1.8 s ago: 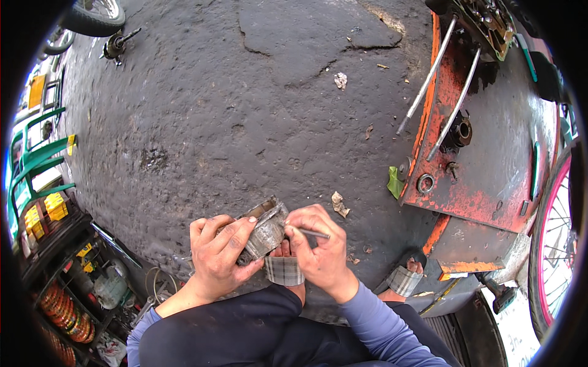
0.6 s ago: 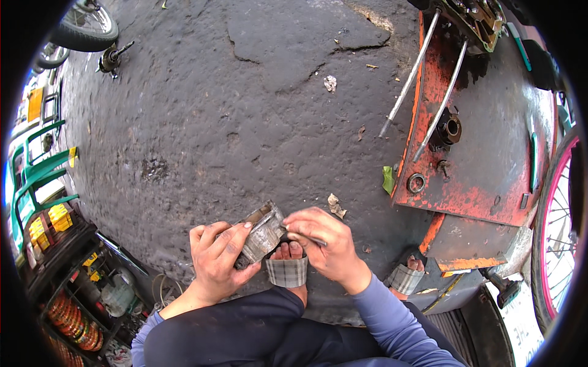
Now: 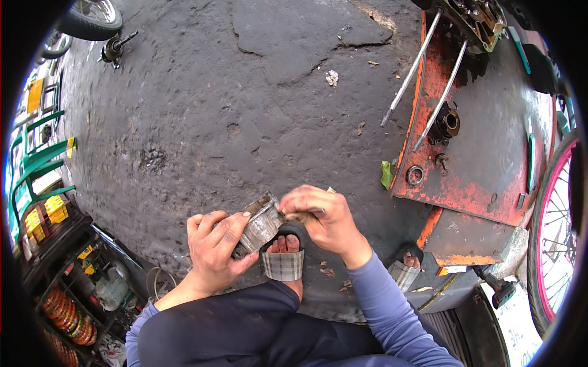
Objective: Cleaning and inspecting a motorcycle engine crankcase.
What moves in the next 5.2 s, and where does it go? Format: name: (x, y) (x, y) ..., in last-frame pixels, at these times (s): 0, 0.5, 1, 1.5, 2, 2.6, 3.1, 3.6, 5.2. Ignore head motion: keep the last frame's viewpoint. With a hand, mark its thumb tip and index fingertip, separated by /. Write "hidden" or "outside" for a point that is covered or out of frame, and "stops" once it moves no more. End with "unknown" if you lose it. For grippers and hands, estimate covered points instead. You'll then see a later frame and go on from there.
thin metal scraper: (300, 212) (316, 201) (308, 196) (301, 202) (300, 206) (293, 203) (289, 206) (298, 207) (307, 227)
right hand: (293, 218)/(291, 213) (297, 211)/(298, 208) (294, 205)/(297, 207) (288, 212)/(293, 206) (291, 218)/(294, 214) (285, 214)/(289, 209) (284, 215)/(289, 208) (287, 215)/(290, 211) (287, 223)/(290, 220)

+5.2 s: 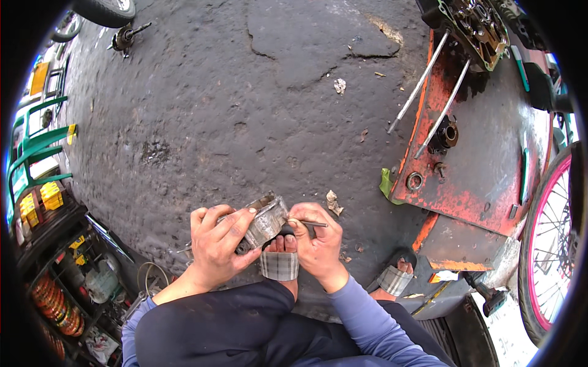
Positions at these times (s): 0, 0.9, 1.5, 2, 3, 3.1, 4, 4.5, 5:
gray metal crankcase half: (262, 224) (249, 206) (219, 201) (223, 178) (231, 181) stops
thin metal scraper: (309, 223) (312, 221) (266, 199) (304, 173) (290, 185) (290, 182) (287, 171) (286, 164) hidden
left hand: (258, 248)/(252, 211) (244, 229)/(237, 191) (214, 192)/(206, 161) (227, 134)/(221, 126) (283, 189)/(257, 145) (282, 189)/(256, 145) (274, 183)/(254, 146) (280, 192)/(255, 146) (281, 194)/(257, 145)
right hand: (289, 218)/(292, 215) (292, 207)/(296, 202) (252, 191)/(253, 184) (288, 170)/(290, 166) (284, 184)/(289, 183) (281, 180)/(286, 181) (272, 174)/(269, 168) (277, 160)/(283, 162) (275, 165)/(281, 163)

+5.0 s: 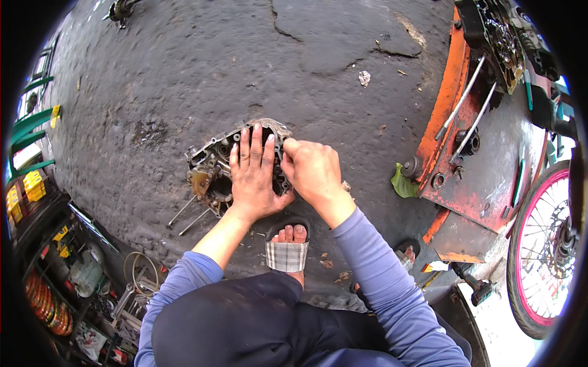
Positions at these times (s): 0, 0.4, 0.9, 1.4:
right hand: (288, 155)/(294, 153) (287, 175)/(294, 172) (286, 174)/(291, 171) (298, 160)/(297, 157)

